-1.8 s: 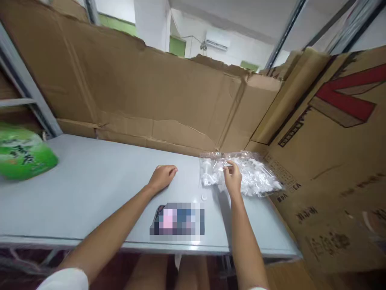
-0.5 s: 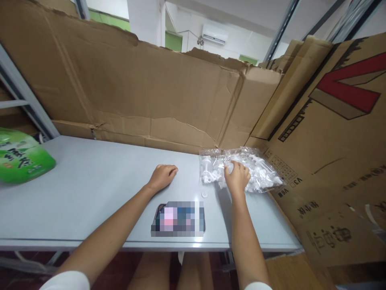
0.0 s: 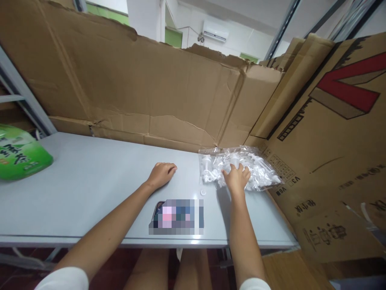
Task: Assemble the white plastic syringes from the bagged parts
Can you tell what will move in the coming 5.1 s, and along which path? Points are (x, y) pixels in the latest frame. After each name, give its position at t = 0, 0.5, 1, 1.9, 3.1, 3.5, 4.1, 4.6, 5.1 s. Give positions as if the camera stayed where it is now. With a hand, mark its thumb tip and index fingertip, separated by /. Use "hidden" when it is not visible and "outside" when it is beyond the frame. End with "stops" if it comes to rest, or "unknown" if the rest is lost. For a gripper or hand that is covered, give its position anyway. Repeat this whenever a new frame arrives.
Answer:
clear plastic bag: (241, 165) (240, 165) (240, 166) (236, 163) (211, 151) (191, 166) (188, 154) (197, 147) (201, 152)
white plastic syringe: hidden hidden hidden hidden (212, 161) (191, 173) (191, 161) (198, 154) (202, 159)
bunch of small white plastic parts: hidden hidden hidden hidden hidden (207, 184) (211, 156) (217, 148) (223, 156)
left hand: (176, 168)/(178, 171) (175, 168)/(177, 171) (175, 169)/(177, 171) (175, 169)/(177, 171) (179, 166)/(182, 158) (171, 156)/(180, 152) (166, 152)/(176, 147) (176, 162)/(173, 153) (182, 171)/(183, 159)
right hand: (224, 170)/(232, 165) (228, 169)/(231, 164) (230, 173)/(232, 172) (235, 166)/(233, 164) (234, 159)/(237, 161) (213, 165)/(214, 162) (208, 166)/(208, 167) (222, 161)/(218, 162) (212, 164)/(210, 165)

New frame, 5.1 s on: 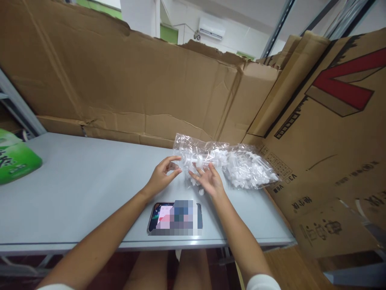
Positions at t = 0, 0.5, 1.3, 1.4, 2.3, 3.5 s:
white plastic syringe: (200, 158) (202, 159) (201, 159) (201, 159) (201, 162) (191, 165)
left hand: (180, 171)/(180, 159) (178, 169)/(178, 171) (169, 160)/(168, 163) (169, 161)/(167, 162) (168, 160)/(164, 157) (175, 167)/(179, 162)

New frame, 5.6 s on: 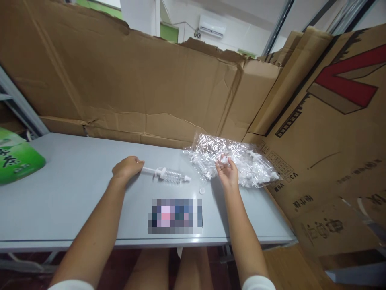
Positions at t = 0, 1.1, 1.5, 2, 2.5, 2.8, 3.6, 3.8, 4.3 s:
clear plastic bag: (214, 151) (205, 154) (202, 152) (201, 151) (200, 150) (199, 151) (200, 153) (202, 151) (212, 145)
white plastic syringe: (166, 174) (166, 184) stops
bunch of small white plastic parts: (226, 160) (211, 163) (208, 161) (200, 162) (190, 163) (187, 164) (178, 169) (178, 171) (177, 173)
left hand: (146, 164)/(141, 166) (181, 171)/(184, 165) (173, 159)/(175, 158) (173, 161)/(173, 164) (173, 160)/(173, 160) (175, 160)/(178, 157) (175, 160)/(178, 161) (176, 163)/(179, 164) (177, 165)/(179, 166)
right hand: (228, 159)/(228, 157) (212, 161)/(214, 160) (211, 162)/(211, 159) (210, 161)/(211, 154) (212, 159)/(214, 149) (212, 158)/(214, 150) (212, 159)/(213, 152) (215, 158)/(215, 150) (224, 159)/(223, 147)

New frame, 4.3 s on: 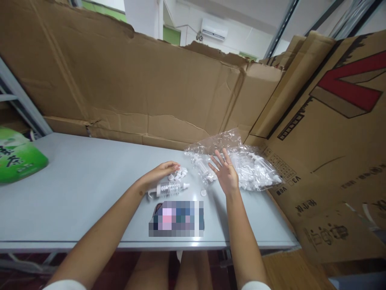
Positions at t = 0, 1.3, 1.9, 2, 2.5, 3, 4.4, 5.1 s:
clear plastic bag: (214, 147) (195, 148) (202, 167) (196, 173) (174, 217) (174, 217) (193, 158) (196, 154)
left hand: (178, 167)/(181, 168) (157, 150)/(158, 154) (150, 144)/(165, 150) (160, 150)/(172, 155) (177, 166)/(177, 167) stops
right hand: (225, 162)/(225, 150) (225, 161)/(222, 156) (225, 162)/(223, 157) (217, 164)/(214, 161) (197, 174)/(198, 176) (200, 170)/(200, 172) (210, 164)/(207, 162) (209, 164)/(208, 166)

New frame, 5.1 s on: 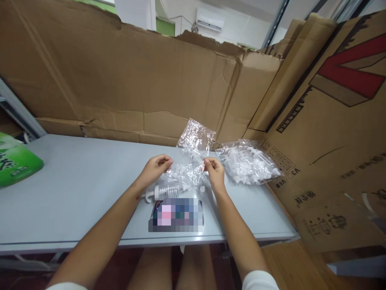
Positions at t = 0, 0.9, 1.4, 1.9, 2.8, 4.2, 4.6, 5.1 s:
clear plastic bag: (193, 150) (185, 146) (185, 144) (186, 153) (186, 156) (161, 153) (130, 160) (124, 163)
left hand: (174, 162)/(172, 164) (169, 163)/(174, 164) (171, 163)/(170, 164) (174, 161)/(165, 158) (172, 162)/(177, 158) (150, 159)/(148, 156) (108, 171)/(109, 168) (171, 196)/(175, 184)
right hand: (207, 159)/(206, 162) (204, 164)/(198, 160) (201, 168)/(201, 169) (202, 164)/(207, 162) (200, 164)/(199, 160) (202, 166)/(201, 162) (204, 166)/(201, 164) (202, 172)/(194, 167)

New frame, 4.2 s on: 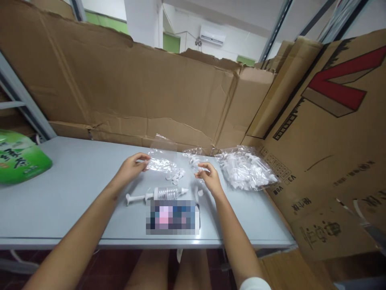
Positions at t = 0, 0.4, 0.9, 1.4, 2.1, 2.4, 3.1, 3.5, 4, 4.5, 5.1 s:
clear plastic bag: (162, 156) (132, 162) (127, 164) stops
white plastic syringe: (159, 194) (159, 194) (163, 194) (187, 165) (201, 165) (198, 166) (193, 168) (195, 167) (196, 167) (195, 169) (193, 169)
left hand: (151, 162)/(150, 159) (110, 173)/(112, 170) (169, 198)/(174, 186) (179, 175)/(196, 175) (189, 172)/(185, 178) (184, 172)/(182, 181) (180, 168)/(182, 184) (179, 168)/(182, 180) (183, 172)/(183, 177) (180, 168)/(178, 176) (182, 169)/(183, 167)
right hand: (201, 170)/(200, 166) (202, 170)/(199, 169) (200, 176)/(193, 171) (190, 182)/(183, 175) (200, 169)/(201, 165) (195, 172)/(196, 166) (189, 176)/(189, 170) (191, 173)/(192, 168) (191, 173)/(193, 168) stops

